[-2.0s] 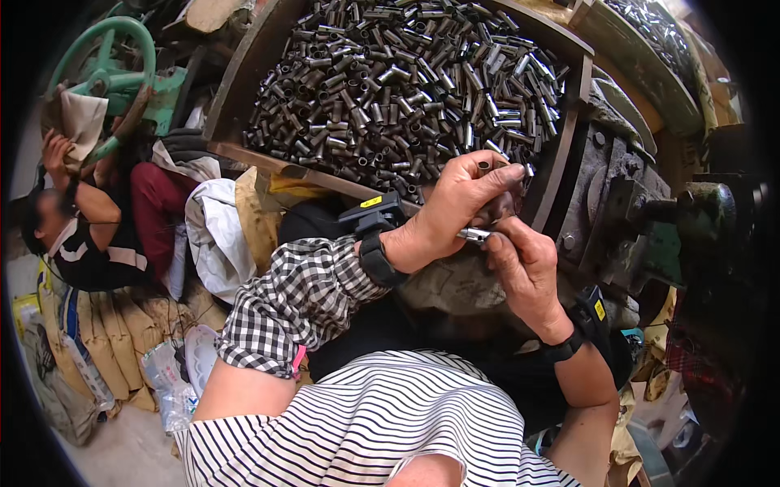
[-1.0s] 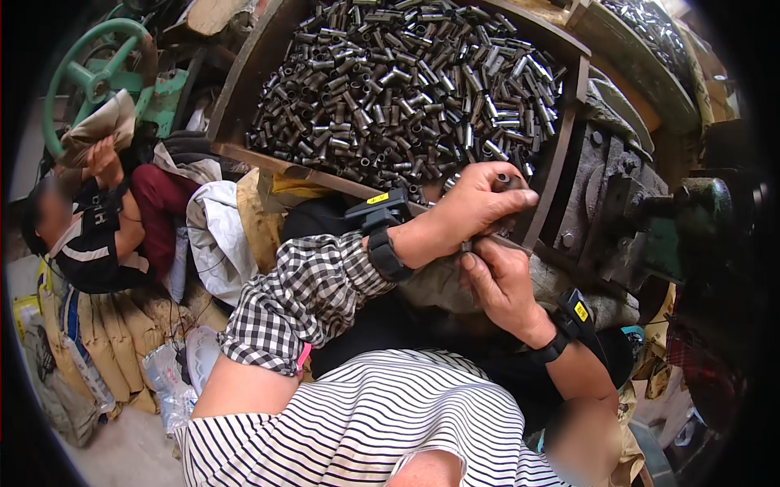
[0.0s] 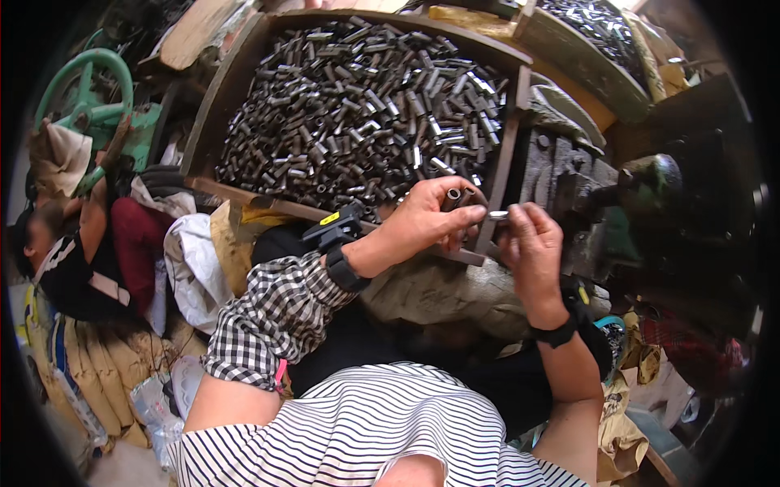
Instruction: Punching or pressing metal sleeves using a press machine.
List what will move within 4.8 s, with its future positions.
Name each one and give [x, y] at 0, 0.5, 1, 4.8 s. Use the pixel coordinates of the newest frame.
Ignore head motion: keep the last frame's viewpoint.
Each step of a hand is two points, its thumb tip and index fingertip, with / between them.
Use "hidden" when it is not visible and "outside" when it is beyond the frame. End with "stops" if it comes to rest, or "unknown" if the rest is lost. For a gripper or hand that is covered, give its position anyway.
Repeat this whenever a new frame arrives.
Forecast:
green press handwheel with red plaid cloth: [701, 331] [701, 331] [730, 244] hidden
handful of metal sleeves: [459, 197] [430, 200] [490, 178] [570, 187]
shiny metal sleeve: [500, 215] [466, 215] [521, 195] hidden
left hand: [481, 214]/[483, 206] [450, 209]/[454, 205] [509, 190]/[506, 184] [572, 181]/[570, 177]
right hand: [515, 207]/[508, 223] [525, 280]/[531, 263] [682, 332]/[695, 327] unknown

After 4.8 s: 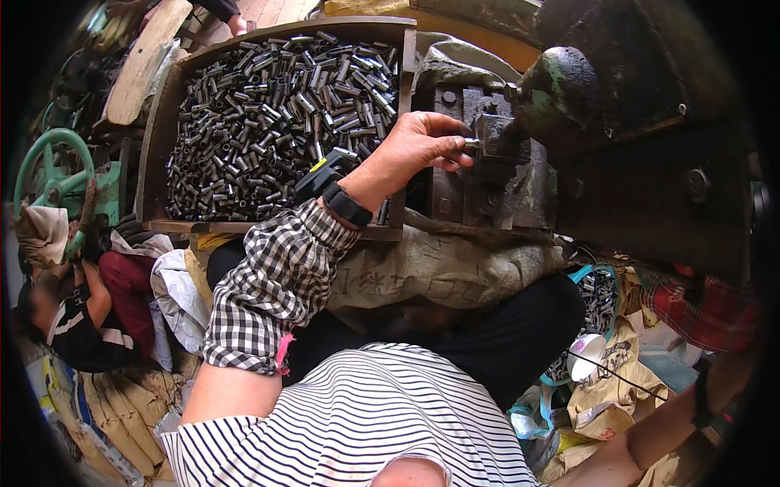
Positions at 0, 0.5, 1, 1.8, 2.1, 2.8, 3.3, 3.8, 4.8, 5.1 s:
green press handwheel with red plaid cloth: hidden [729, 294] [646, 271] stops
left hand: [465, 138]/[469, 133] [460, 136]/[457, 128] [311, 183]/[313, 164] [336, 196]/[330, 181] [349, 181]/[341, 169] [316, 187]/[310, 183] [360, 186]/[363, 179] [353, 182]/[355, 174] [350, 177]/[363, 172] [351, 181]/[367, 175]

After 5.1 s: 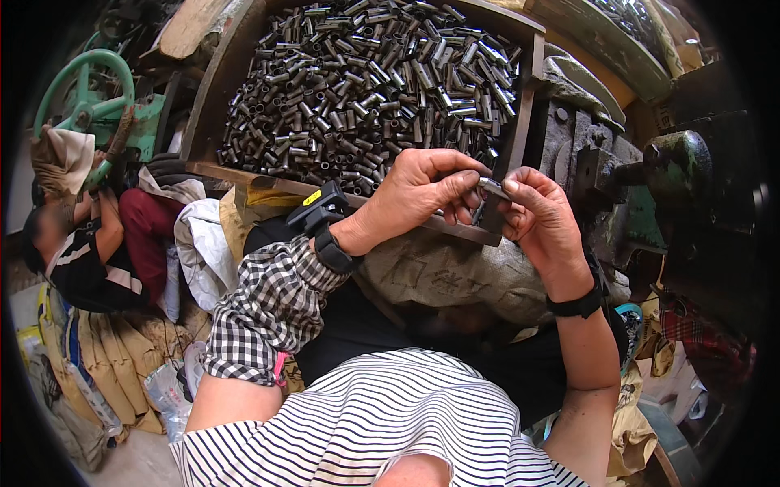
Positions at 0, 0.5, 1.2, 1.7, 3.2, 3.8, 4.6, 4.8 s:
handful of metal sleeves: [468, 183] [469, 190] [456, 201] [418, 162] [453, 166] [458, 158] stops
short metal sleeve: [492, 186] [491, 193] [473, 200] hidden hidden hidden hidden hidden
short metal sleeve: hidden hidden hidden hidden [481, 180] [496, 173] [485, 179] [479, 181]
left hand: [472, 178]/[484, 175] [474, 187]/[485, 183] [466, 224]/[480, 195] [419, 171]/[420, 156] [464, 172]/[472, 167] [463, 165]/[468, 159] [465, 164]/[469, 166] [467, 167]/[470, 168]
right hand: [517, 180]/[511, 182] [513, 189]/[514, 188] [480, 203]/[487, 205] [474, 180]/[472, 177] [490, 188]/[493, 179] [501, 182]/[500, 171] [503, 173]/[488, 190] [496, 179]/[486, 190]

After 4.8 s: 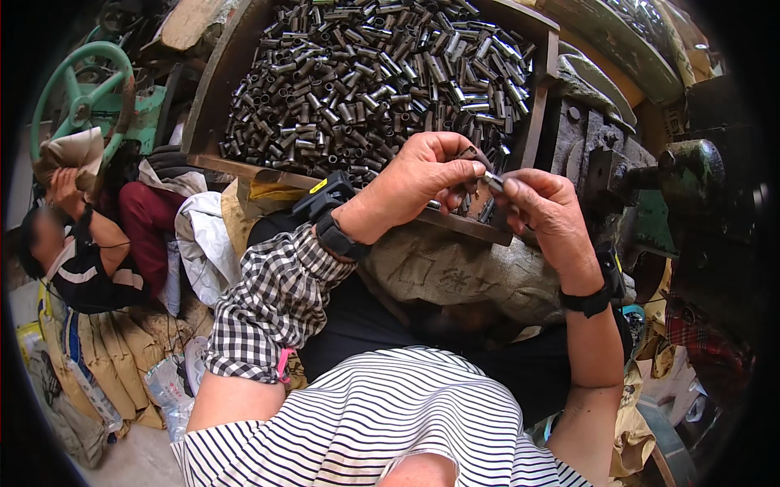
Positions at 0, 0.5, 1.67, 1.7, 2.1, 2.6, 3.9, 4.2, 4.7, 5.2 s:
handful of metal sleeves: [472, 157] [473, 158] [462, 149] [453, 140] [438, 161] hidden [459, 139] [467, 143] [465, 145] [473, 166]
short metal sleeve: [494, 180] [517, 177] hidden hidden hidden hidden hidden hidden hidden hidden
shiny metal sleeve: hidden hidden hidden hidden hidden hidden [518, 165] [505, 171] [496, 171] [497, 185]
left hand: [482, 166]/[485, 167] [479, 164]/[485, 163] [458, 168]/[481, 142] [453, 156]/[469, 135] [440, 169]/[439, 155] [450, 189]/[444, 174] [477, 150]/[477, 149] [481, 154]/[485, 154] [479, 153]/[482, 153] [489, 184]/[487, 180]
right hand: [511, 179]/[500, 189] [525, 171]/[513, 164] [494, 174]/[498, 175] [488, 176]/[494, 174] [474, 193]/[482, 186] [492, 195]/[502, 181] [520, 178]/[515, 169] [522, 173]/[516, 169] [520, 169]/[510, 172] [512, 178]/[506, 183]

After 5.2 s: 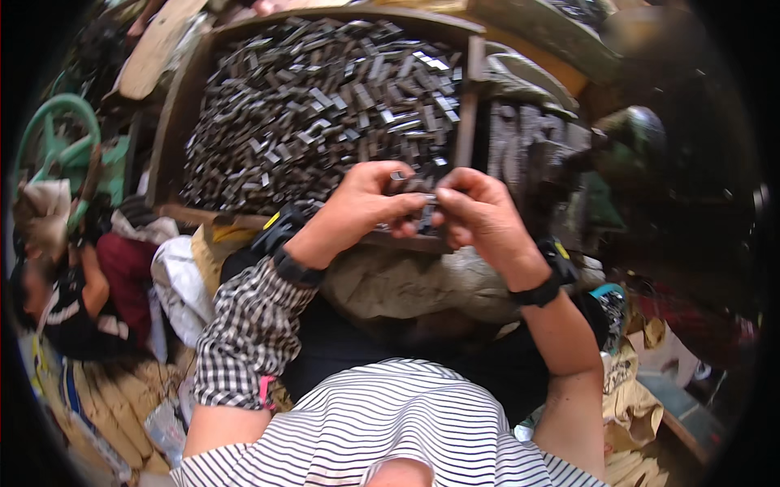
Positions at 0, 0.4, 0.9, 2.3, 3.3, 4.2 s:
green press handwheel with red plaid cloth: [701, 317] [701, 317] [737, 209] hidden [742, 296] [742, 298]
handful of metal sleeves: [405, 185] [389, 167] [389, 206] [514, 149] [516, 153] [519, 154]
shiny metal sleeve: [430, 198] [418, 181] [414, 210] hidden hidden hidden
left hand: [421, 199]/[421, 196] [403, 175]/[404, 171] [399, 212]/[398, 203] [525, 161]/[522, 157] [523, 161]/[526, 156] [531, 162]/[528, 153]
right hand: [443, 189]/[440, 195] [489, 242]/[494, 226] [697, 334]/[708, 312] unknown

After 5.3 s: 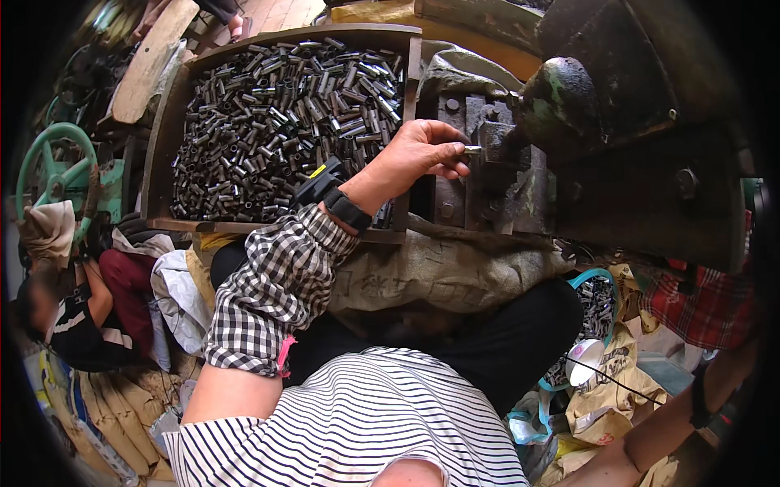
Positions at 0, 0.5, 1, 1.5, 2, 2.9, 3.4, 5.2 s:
green press handwheel with red plaid cloth: hidden [719, 276] [689, 280] stops
short metal sleeve: hidden hidden hidden hidden hidden hidden [367, 179] [317, 162]
left hand: [461, 147]/[464, 142] [471, 147]/[469, 142] [326, 180]/[328, 167] [301, 184]/[299, 173] [318, 189]/[319, 188] [349, 184]/[341, 175] [346, 173]/[358, 169] [316, 169]/[331, 159]

